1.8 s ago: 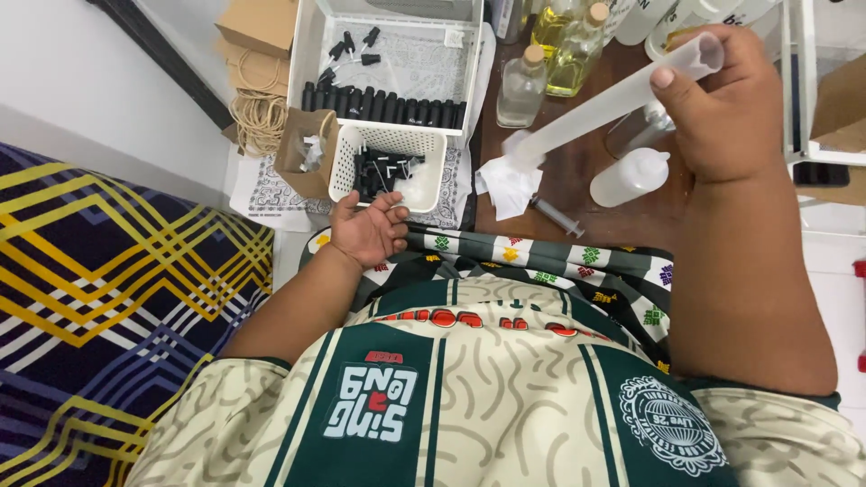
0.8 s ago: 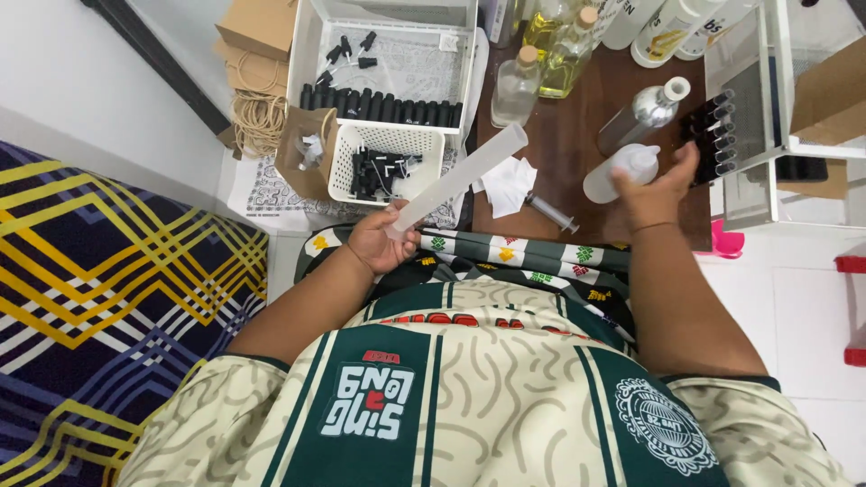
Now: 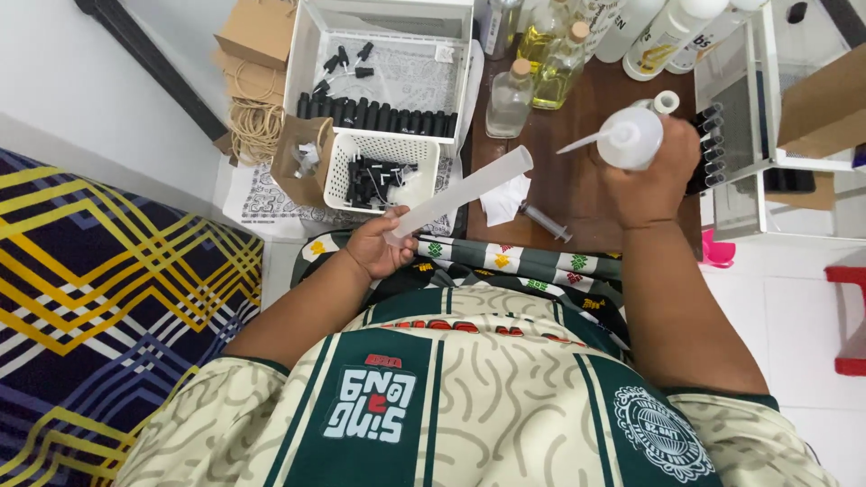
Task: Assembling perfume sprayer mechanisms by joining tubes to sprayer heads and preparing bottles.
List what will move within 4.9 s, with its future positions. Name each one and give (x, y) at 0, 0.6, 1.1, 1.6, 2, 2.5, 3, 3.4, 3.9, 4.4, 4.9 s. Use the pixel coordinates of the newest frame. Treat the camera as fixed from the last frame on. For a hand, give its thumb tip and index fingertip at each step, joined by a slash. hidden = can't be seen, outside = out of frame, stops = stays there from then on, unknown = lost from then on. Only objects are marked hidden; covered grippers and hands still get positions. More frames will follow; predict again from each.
white squeeze wash bottle with spout: (631, 139) (648, 113) (673, 106) (671, 108) (654, 117) (658, 116) (660, 116) (662, 117) (645, 122) (615, 173) (636, 185)
right hand: (627, 143)/(652, 121) (592, 136)/(644, 103) (656, 109)/(673, 92) (649, 109)/(673, 91) (641, 119)/(655, 102) (633, 120)/(654, 103) (638, 116)/(656, 102) (640, 116)/(660, 101) (630, 135)/(665, 94) (597, 183)/(630, 159) (623, 191)/(659, 178)

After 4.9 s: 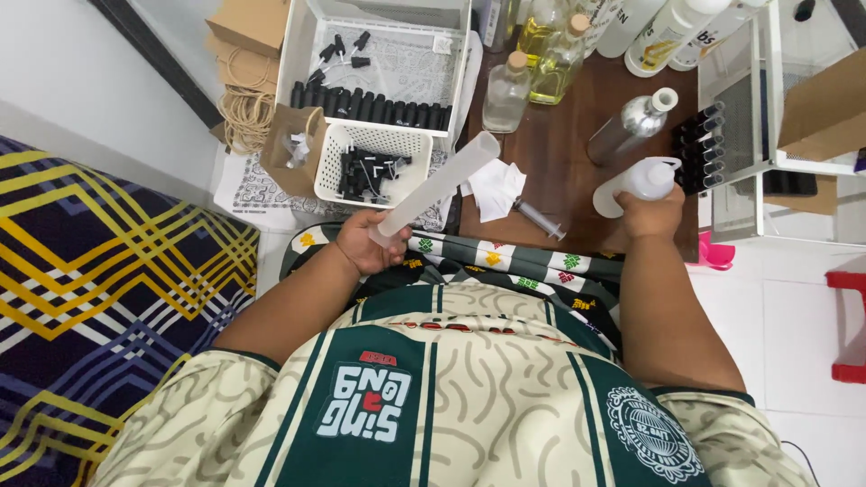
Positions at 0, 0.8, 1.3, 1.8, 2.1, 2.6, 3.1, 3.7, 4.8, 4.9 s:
translucent plastic graduated cylinder: (437, 187) (472, 209) (495, 202) (578, 157) (568, 154) (565, 153) (568, 162) stops
left hand: (382, 216)/(399, 212) (406, 225)/(416, 219) (396, 217)/(423, 221) (388, 215)/(424, 218) (388, 214)/(425, 219) (389, 213)/(426, 218) (389, 213)/(426, 219) (411, 220)/(408, 238) (382, 131)/(377, 124) (384, 125)/(377, 119)
right hand: (620, 192)/(656, 180) (533, 219)/(539, 174) (559, 172)/(561, 146) (587, 157)/(603, 130) (595, 150)/(603, 119) (593, 143)/(599, 108) (567, 170)/(614, 122) (550, 197)/(577, 174) (545, 203)/(560, 186) (546, 204)/(559, 187)

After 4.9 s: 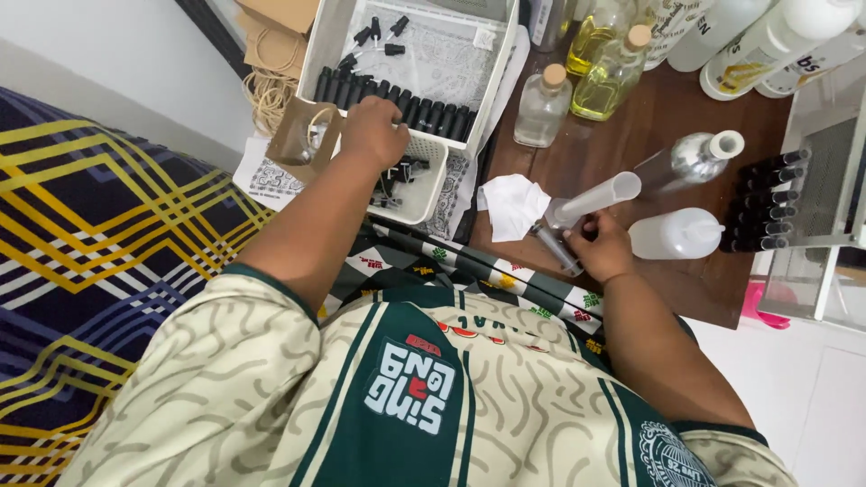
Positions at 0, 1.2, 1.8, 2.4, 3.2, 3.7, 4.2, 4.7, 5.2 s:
translucent plastic graduated cylinder: (593, 199) (593, 199) (593, 199) (594, 200) (578, 259) (612, 303) (506, 352) (514, 355) (544, 354)
small black perfume bottle: hidden hidden (399, 104) (352, 182) (429, 323) (452, 351) (471, 378) (468, 390) (465, 395)
left hand: (401, 125)/(397, 117) (401, 109)/(397, 109) (389, 101)/(411, 96) (348, 163)/(374, 164) (430, 299)/(454, 295) (457, 338)/(492, 326) (473, 370)/(507, 345) (474, 382)/(508, 360) (472, 385)/(506, 360)
right hand: (567, 232)/(587, 214) (567, 235)/(585, 231) (564, 230)/(581, 218) (591, 194)/(625, 170) (627, 240)/(668, 196) (670, 279)/(702, 245) (500, 400)/(491, 340) (493, 413)/(478, 353) (480, 427)/(481, 373)

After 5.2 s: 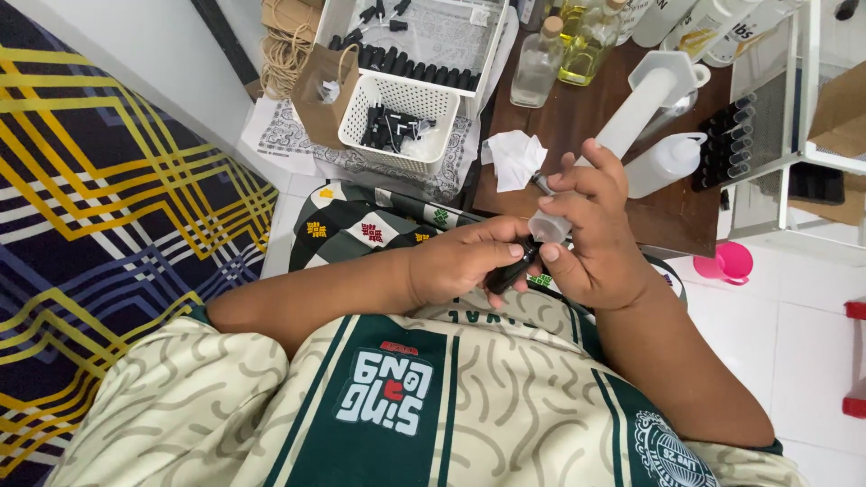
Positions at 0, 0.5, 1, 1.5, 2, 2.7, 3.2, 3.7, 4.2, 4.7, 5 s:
translucent plastic graduated cylinder: (612, 143) (617, 148) (623, 147) (628, 146) (630, 147) (638, 146) (643, 143) (678, 142) (605, 140) (605, 155) (597, 148)
small black perfume bottle: (511, 268) (508, 276) (505, 279) (504, 278) (503, 280) (502, 281) (502, 281) (497, 282) (492, 259) (478, 226) (466, 211)
left hand: (520, 251)/(546, 233) (517, 258)/(546, 247) (516, 262)/(544, 249) (512, 260)/(540, 248) (511, 261)/(539, 248) (511, 263)/(539, 249) (512, 262)/(540, 246) (510, 264)/(535, 262) (492, 247)/(522, 239) (487, 237)/(499, 214) (476, 229)/(483, 206)
right hand: (546, 252)/(543, 205) (532, 267)/(541, 219) (537, 265)/(534, 225) (533, 265)/(532, 225) (533, 266)/(532, 226) (531, 269)/(532, 230) (529, 271)/(528, 230) (518, 285)/(511, 248) (555, 204)/(577, 178) (608, 139)/(637, 118) (607, 136)/(636, 115)

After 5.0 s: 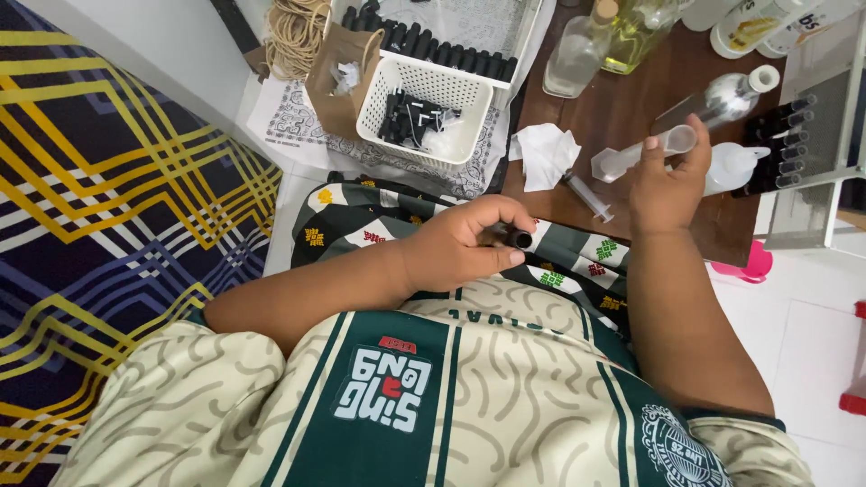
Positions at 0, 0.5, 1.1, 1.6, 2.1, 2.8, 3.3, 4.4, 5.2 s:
translucent plastic graduated cylinder: (643, 153) (655, 142) (665, 141) stops
small black perfume bottle: (509, 235) (515, 223) (540, 208) (552, 203) (582, 192) (577, 190) (590, 187) (583, 185) (582, 182)
left hand: (520, 256)/(530, 232) (523, 239)/(536, 213) (551, 222)/(557, 193) (556, 228)/(546, 169) (452, 173)/(441, 155) (419, 141)/(403, 138) (422, 124)/(412, 116) (422, 125)/(417, 116) (422, 119)/(423, 106)
right hand: (655, 140)/(690, 119) (671, 131)/(720, 108) (607, 182)/(629, 155) (547, 220)/(554, 192) (575, 207)/(578, 191) (570, 204)/(572, 185) (577, 208)/(591, 183) (580, 201)/(593, 188) (582, 197)/(592, 185)

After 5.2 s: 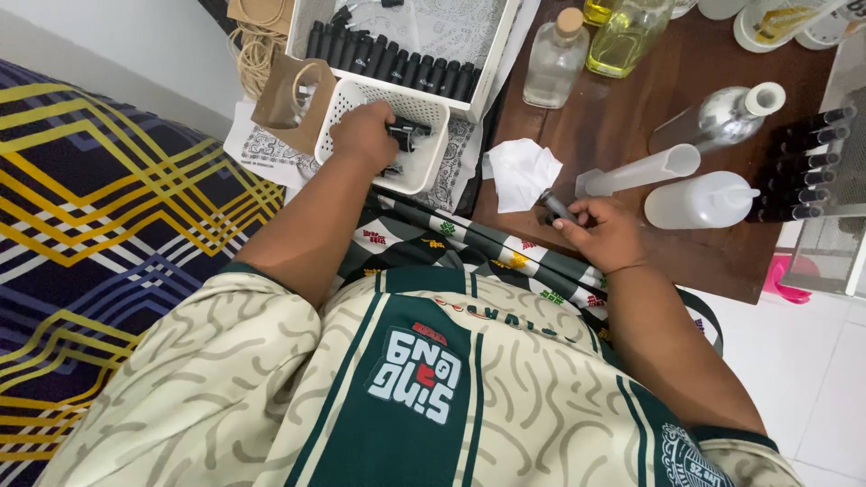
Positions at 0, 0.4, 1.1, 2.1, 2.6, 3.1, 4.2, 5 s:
small black perfume bottle: (558, 207) (557, 207) (552, 208) (534, 241) (517, 269) (517, 269) (517, 269) hidden
black sprayer head with white stem: hidden hidden (394, 123) (482, 277) (469, 296) (468, 305) (473, 318) (476, 285)
thin clear dip tube: hidden hidden hidden (521, 257) (494, 299) (490, 315) hidden (528, 301)
left hand: (386, 140)/(388, 124) (394, 144)/(404, 127) (404, 129)/(404, 128) (504, 288)/(521, 251) (481, 302)/(505, 269) (481, 314)/(505, 282) (471, 327)/(505, 285) (470, 296)/(481, 271)
right hand: (558, 222)/(571, 209) (556, 220)/(570, 209) (556, 218)/(566, 216) (524, 266)/(524, 265) (501, 299)/(497, 303) (492, 312)/(492, 320) (482, 322)/(487, 328) (497, 295)/(504, 272)

